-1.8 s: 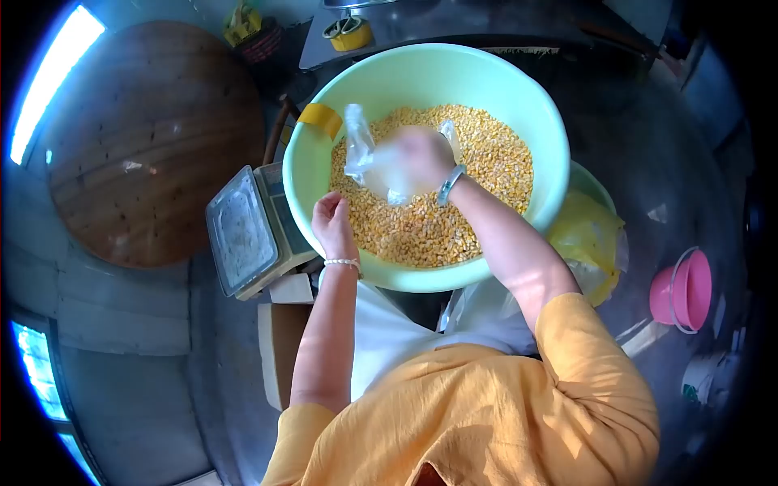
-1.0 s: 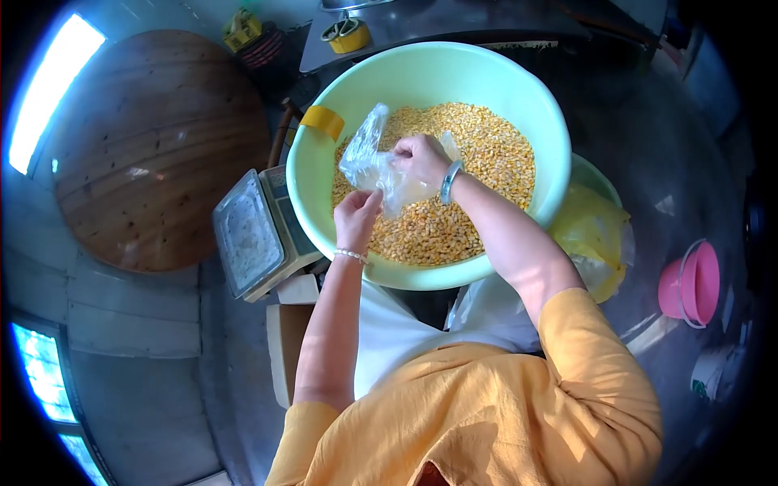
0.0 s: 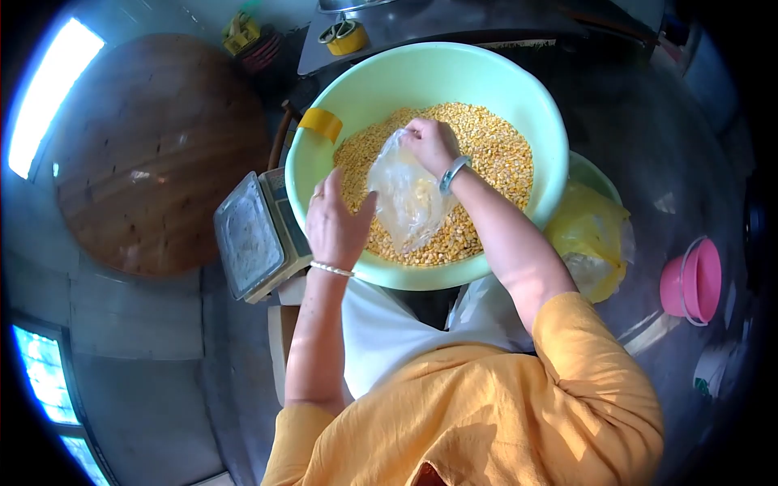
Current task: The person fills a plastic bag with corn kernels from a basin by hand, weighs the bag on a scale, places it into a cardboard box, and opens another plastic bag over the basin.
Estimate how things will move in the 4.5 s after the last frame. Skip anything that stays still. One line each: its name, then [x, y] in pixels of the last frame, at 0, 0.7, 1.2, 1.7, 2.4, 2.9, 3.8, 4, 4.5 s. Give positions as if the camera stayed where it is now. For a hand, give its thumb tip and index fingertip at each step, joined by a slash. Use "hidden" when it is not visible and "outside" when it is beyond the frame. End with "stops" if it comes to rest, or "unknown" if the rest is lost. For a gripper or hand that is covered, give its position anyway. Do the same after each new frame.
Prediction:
clear plastic bag: [407, 192] [401, 199] [387, 203] [396, 204] [395, 203] [397, 200] [407, 196] [395, 193] [385, 194]
left hand: [373, 198]/[340, 171] [349, 203]/[351, 208] [334, 202]/[335, 200] [379, 212]/[375, 196] [379, 233]/[382, 229] [387, 221]/[392, 219] [347, 194]/[348, 192] [346, 193]/[345, 193] [344, 212]/[331, 206]
right hand: [403, 134]/[409, 135] [403, 143]/[402, 132] [399, 221]/[393, 213] [411, 229]/[402, 228] [413, 184]/[396, 179] [404, 184]/[391, 184] [457, 145]/[456, 138] [433, 168]/[443, 162] [434, 169]/[447, 169]

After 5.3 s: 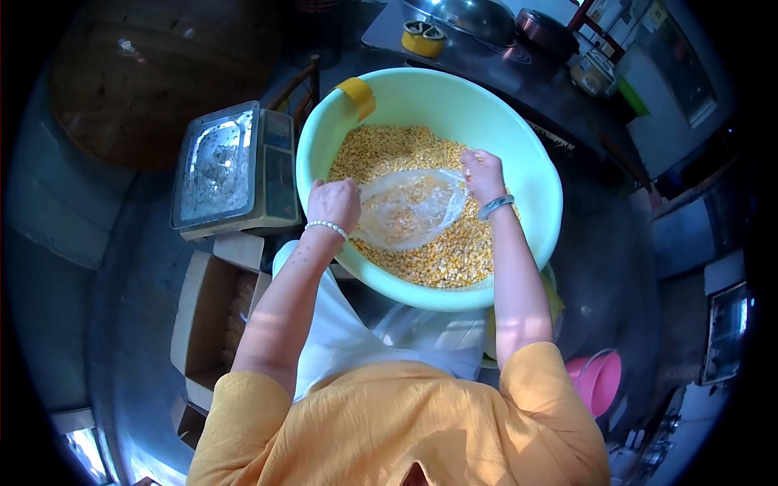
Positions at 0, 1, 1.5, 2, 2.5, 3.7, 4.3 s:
clear plastic bag: [408, 209] [400, 201] [400, 194] [408, 195] [407, 195] [396, 198] [403, 193]
left hand: [355, 191]/[349, 198] [356, 202]/[352, 192] [365, 195]/[352, 186] [359, 200]/[354, 183] [365, 198]/[356, 185] [358, 197]/[352, 194] [358, 196]/[352, 194]
right hand: [463, 151]/[460, 163] [413, 183]/[408, 177] [425, 157]/[415, 154] [427, 203]/[430, 200] [425, 202]/[430, 204] [398, 180]/[400, 185] [374, 216]/[374, 215]

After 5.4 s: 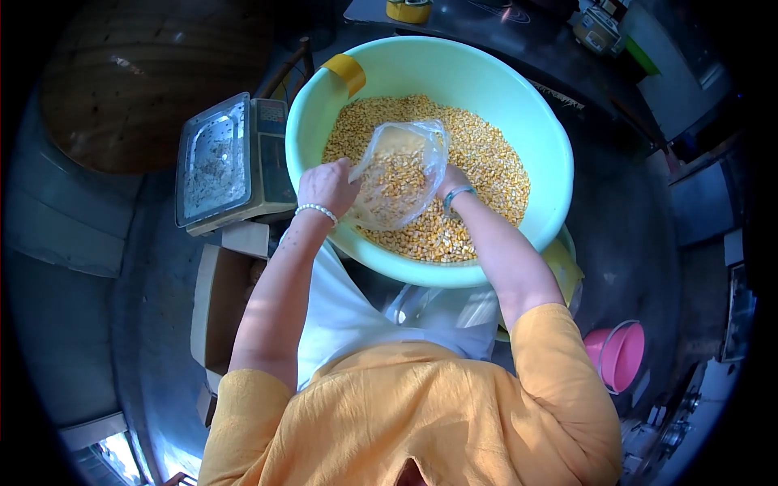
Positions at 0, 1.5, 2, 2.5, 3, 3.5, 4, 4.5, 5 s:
left hand: [356, 183]/[346, 175] [345, 179]/[343, 175] [365, 173]/[359, 151] [374, 203]/[368, 200] [365, 180]/[358, 176] [365, 177]/[353, 183] [351, 188]/[351, 184] [348, 186]/[352, 184] [351, 185]/[355, 175]
right hand: [426, 174]/[432, 177] [415, 153]/[409, 143] [483, 117]/[477, 111] [428, 171]/[434, 168] [431, 175]/[438, 172] [482, 114]/[477, 123] [376, 164]/[386, 167] [391, 168]/[380, 165] [389, 179]/[376, 181]

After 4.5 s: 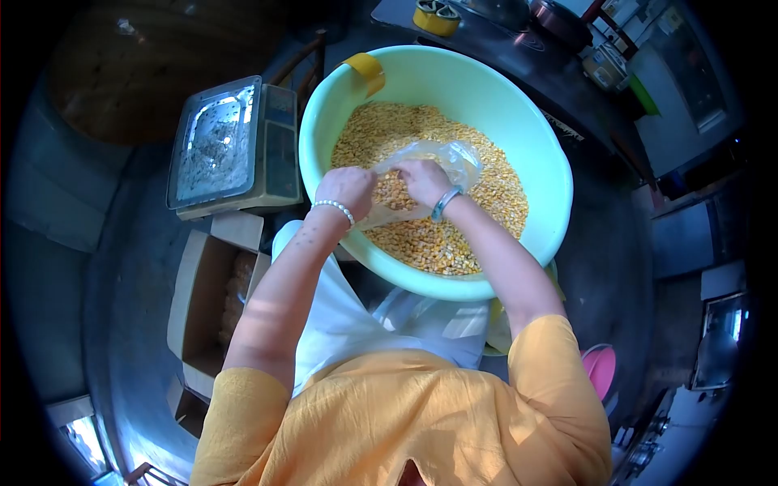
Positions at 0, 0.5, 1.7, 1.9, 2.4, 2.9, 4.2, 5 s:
right hand: [405, 176]/[394, 172] [409, 188]/[396, 189] [443, 187]/[447, 191] [443, 188]/[449, 194] [483, 155]/[478, 164] [369, 181]/[377, 187] [488, 173]/[490, 174] [443, 190]/[447, 192]

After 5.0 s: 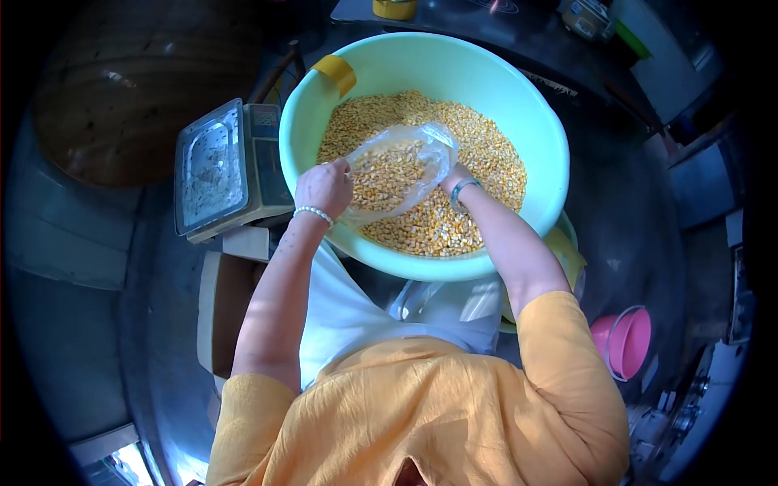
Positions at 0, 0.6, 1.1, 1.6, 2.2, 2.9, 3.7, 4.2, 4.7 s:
clear plastic bag: [395, 173] [394, 171] [385, 172] [378, 176] [390, 169] [394, 171] [394, 171] [393, 172] [382, 174]
right hand: [433, 171]/[439, 173] [435, 163]/[444, 166] [400, 123]/[407, 139] [366, 161]/[376, 163] [396, 193]/[391, 192] [433, 168]/[438, 164] [434, 171]/[440, 175] [459, 142]/[466, 152] [376, 157]/[387, 162]

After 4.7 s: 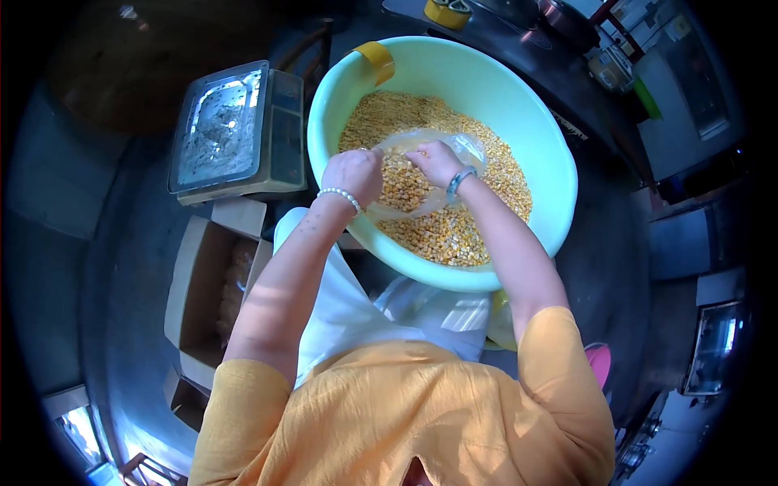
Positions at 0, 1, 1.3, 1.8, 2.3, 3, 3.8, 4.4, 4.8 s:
right hand: [408, 156]/[415, 163] [422, 206]/[412, 203] [499, 131]/[490, 123] [444, 191]/[447, 191] [450, 190]/[452, 191] [458, 199]/[461, 200] [417, 163]/[424, 167] [502, 138]/[492, 134] [458, 181]/[461, 178]

